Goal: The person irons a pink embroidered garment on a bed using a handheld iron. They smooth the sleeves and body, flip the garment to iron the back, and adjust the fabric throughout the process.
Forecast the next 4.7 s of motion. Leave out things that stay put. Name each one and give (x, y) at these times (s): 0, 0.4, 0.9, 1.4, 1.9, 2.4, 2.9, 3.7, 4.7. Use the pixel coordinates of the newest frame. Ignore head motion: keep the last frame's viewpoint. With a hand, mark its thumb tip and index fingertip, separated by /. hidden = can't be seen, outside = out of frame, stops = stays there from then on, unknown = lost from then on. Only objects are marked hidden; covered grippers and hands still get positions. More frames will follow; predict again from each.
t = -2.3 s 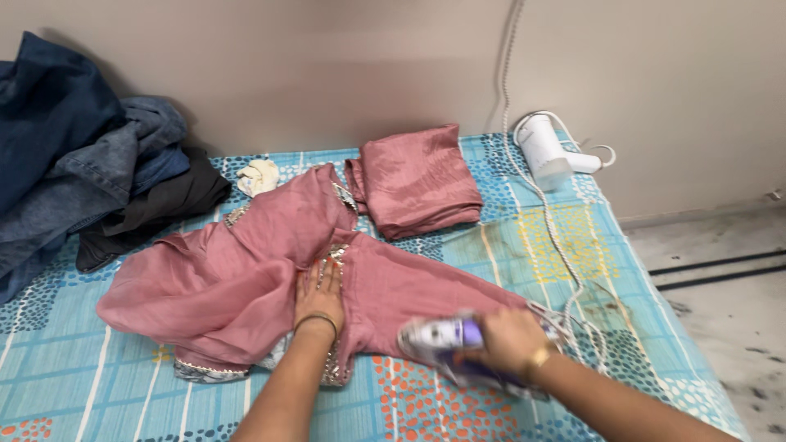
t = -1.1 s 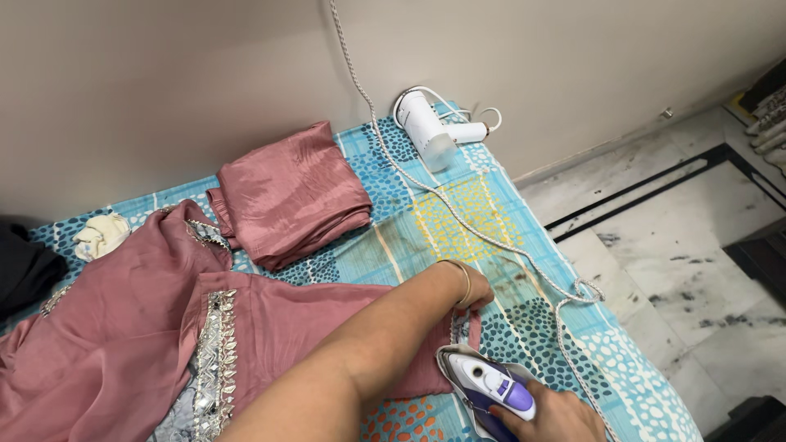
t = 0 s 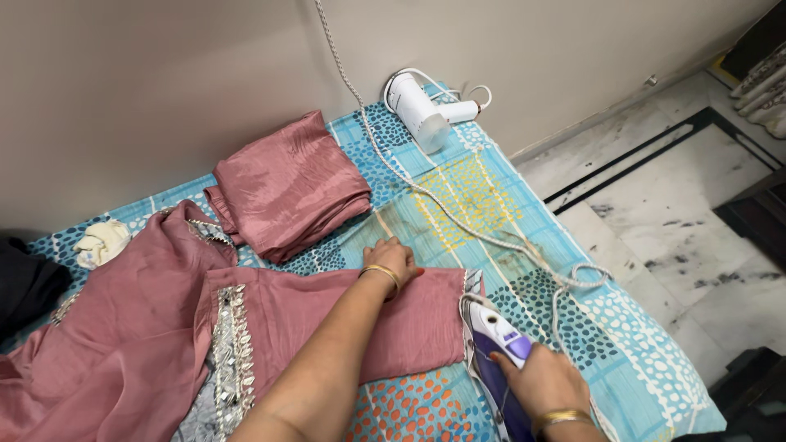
purple and white iron: (504, 366) (500, 318) (509, 335) (510, 341) (467, 313) (420, 335) (469, 293) (517, 229) (493, 173)
left hand: (424, 273)/(410, 270) (417, 268)/(406, 268) (395, 263)/(389, 260) (350, 322)/(352, 281) (323, 319)/(325, 278) (315, 322)/(311, 281) (310, 319)/(303, 280) (307, 318)/(298, 280) (278, 296)/(274, 289)
right hand: (494, 352)/(532, 362) (482, 297)/(519, 305) (489, 313)/(528, 323) (486, 321)/(530, 331) (444, 301)/(481, 294) (411, 342)/(436, 314) (442, 286)/(479, 280) (488, 216)/(531, 213) (477, 203)/(492, 198)

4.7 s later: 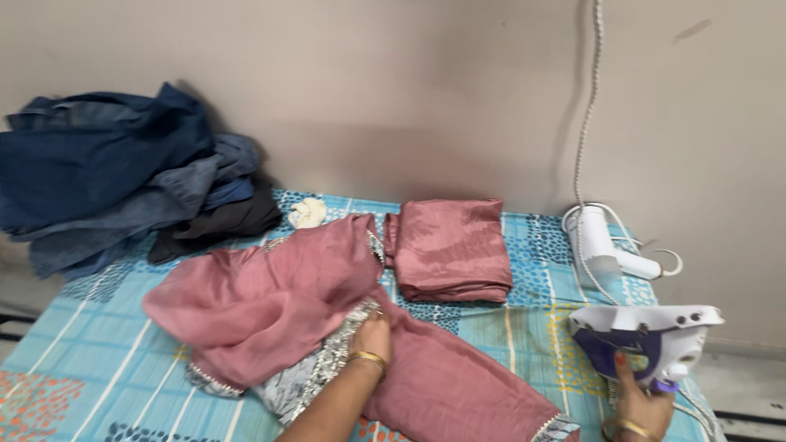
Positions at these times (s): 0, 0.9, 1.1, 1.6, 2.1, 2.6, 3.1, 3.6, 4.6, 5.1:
pink embroidered tunic: (325, 319) (361, 305) (415, 287) (484, 212) (414, 295) (470, 301) (415, 290) (428, 305) (463, 405) outside
left hand: (387, 330)/(385, 322) (310, 335)/(289, 301) (314, 301)/(309, 272) (364, 150)/(349, 136) (250, 178)/(254, 184) (297, 291)/(283, 267) (306, 202)/(279, 176) (360, 285)/(330, 292) (405, 386)/(417, 399) outside
right hand: (612, 363)/(632, 368) (533, 297)/(519, 278) (654, 232)/(640, 214) outside (629, 180)/(611, 196) (734, 133)/(712, 154) (556, 213)/(566, 203) (494, 294)/(501, 299) outside outside

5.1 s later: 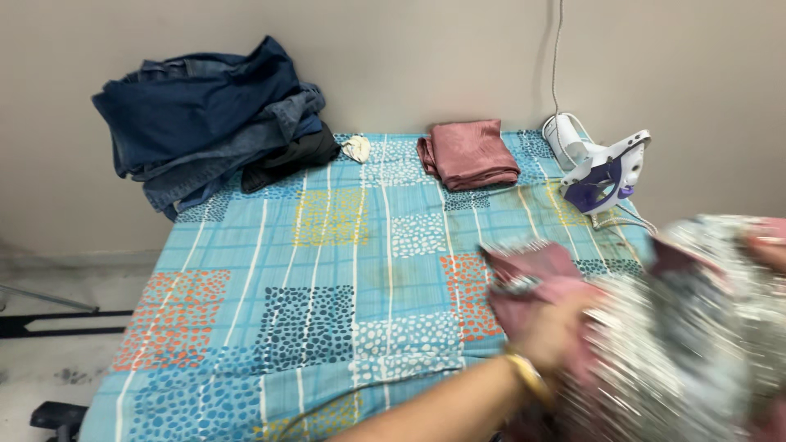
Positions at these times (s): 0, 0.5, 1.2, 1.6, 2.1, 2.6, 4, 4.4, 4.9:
pink embroidered tunic: (651, 344) (452, 392) (478, 366) (435, 439) (474, 390) (467, 325) (495, 289) (495, 276) (481, 275)
left hand: (604, 326)/(622, 308) (293, 377)/(348, 350) (420, 344)/(417, 351) (406, 431)/(417, 428) (325, 383)/(337, 354) (331, 288)/(317, 272) (366, 220)/(369, 210) (342, 221)/(343, 211) (322, 206)/(318, 199)
right hand: (741, 273)/(722, 259) (493, 362)/(480, 351) (511, 392)/(512, 393) (514, 441)/outside (610, 344)/(576, 321) (570, 247)/(563, 239) (593, 196)/(565, 195) (645, 181)/(635, 176) (614, 152)/(593, 146)

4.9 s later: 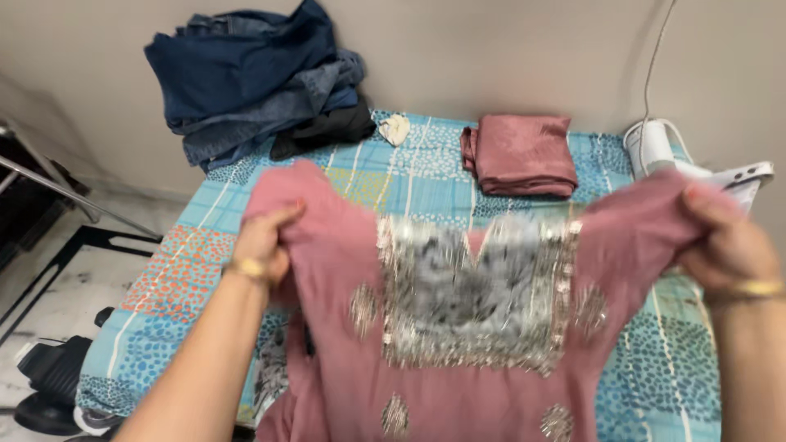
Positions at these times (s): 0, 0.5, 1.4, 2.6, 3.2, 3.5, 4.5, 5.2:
purple and white iron: (734, 184) (734, 184) (734, 184) (734, 184) (734, 184) (734, 184) (734, 184) (708, 236)
pink embroidered tunic: (467, 313) (447, 311) (450, 312) (424, 316) (433, 304) (442, 314) (434, 294) (430, 292)
left hand: (300, 197)/(303, 186) (350, 244)/(355, 250) (324, 261)/(324, 256) (311, 268)/(305, 273) (319, 233)/(287, 211) (376, 213)/(374, 201) (431, 290)/(423, 254) (446, 304)/(444, 276)
right hand: (695, 193)/(667, 179) (574, 269)/(559, 294) (582, 263)/(572, 258) (533, 230)/(560, 228) (504, 214)/(512, 213) (498, 218)/(504, 217) (510, 268)/(535, 247) (690, 261)/(709, 263)

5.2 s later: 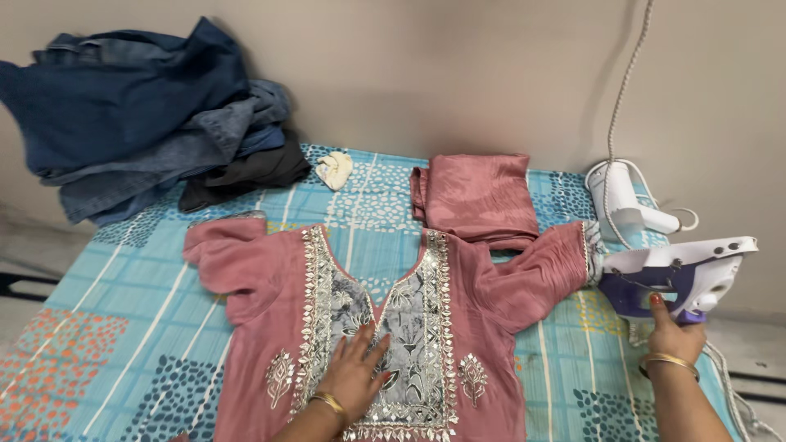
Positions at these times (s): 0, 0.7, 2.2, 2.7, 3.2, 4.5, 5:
purple and white iron: (673, 280) (461, 352) (411, 336) (443, 325) (455, 308) (432, 269) (436, 277)
pink embroidered tunic: (375, 344) (375, 344) (375, 344) (400, 341) (384, 344) stops
left hand: (387, 373)/(386, 334) (342, 352)/(338, 314) (350, 323)/(347, 305) (440, 245)/(431, 243) (462, 202)/(413, 214) (403, 241)/(403, 236) (408, 270)/(408, 262)
right hand: (652, 298)/(671, 298) (468, 340)/(500, 337) (426, 335)/(462, 342) (459, 334)/(478, 338) (469, 329)/(492, 332) (441, 258)/(468, 280) (448, 267)/(481, 280)

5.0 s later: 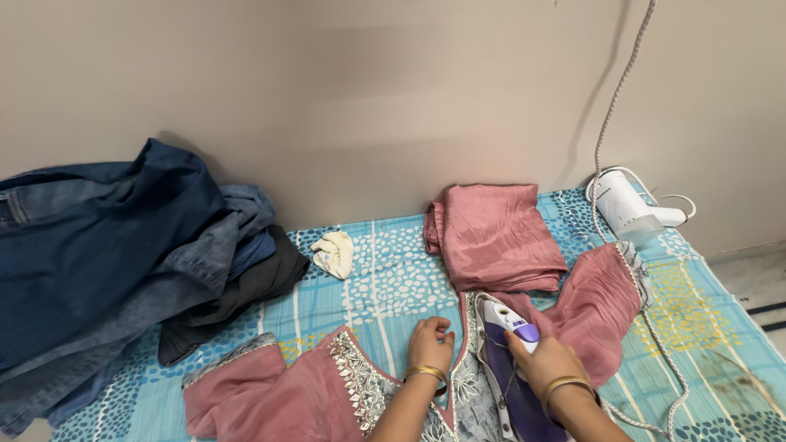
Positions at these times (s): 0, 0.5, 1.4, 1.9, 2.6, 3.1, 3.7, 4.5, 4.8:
purple and white iron: (518, 366) (537, 403) (570, 432) outside outside (582, 427) outside outside outside
left hand: (450, 336)/(446, 326) (425, 351)/(427, 340) outside/(469, 418) outside/(473, 417) outside/(472, 415) outside/(470, 412) outside/(471, 412) outside outside
right hand: (508, 334)/(539, 333) (532, 382)/(550, 388) (550, 393)/(574, 397) outside (614, 439)/outside (562, 385)/(590, 390) (624, 426)/outside outside outside/(513, 440)

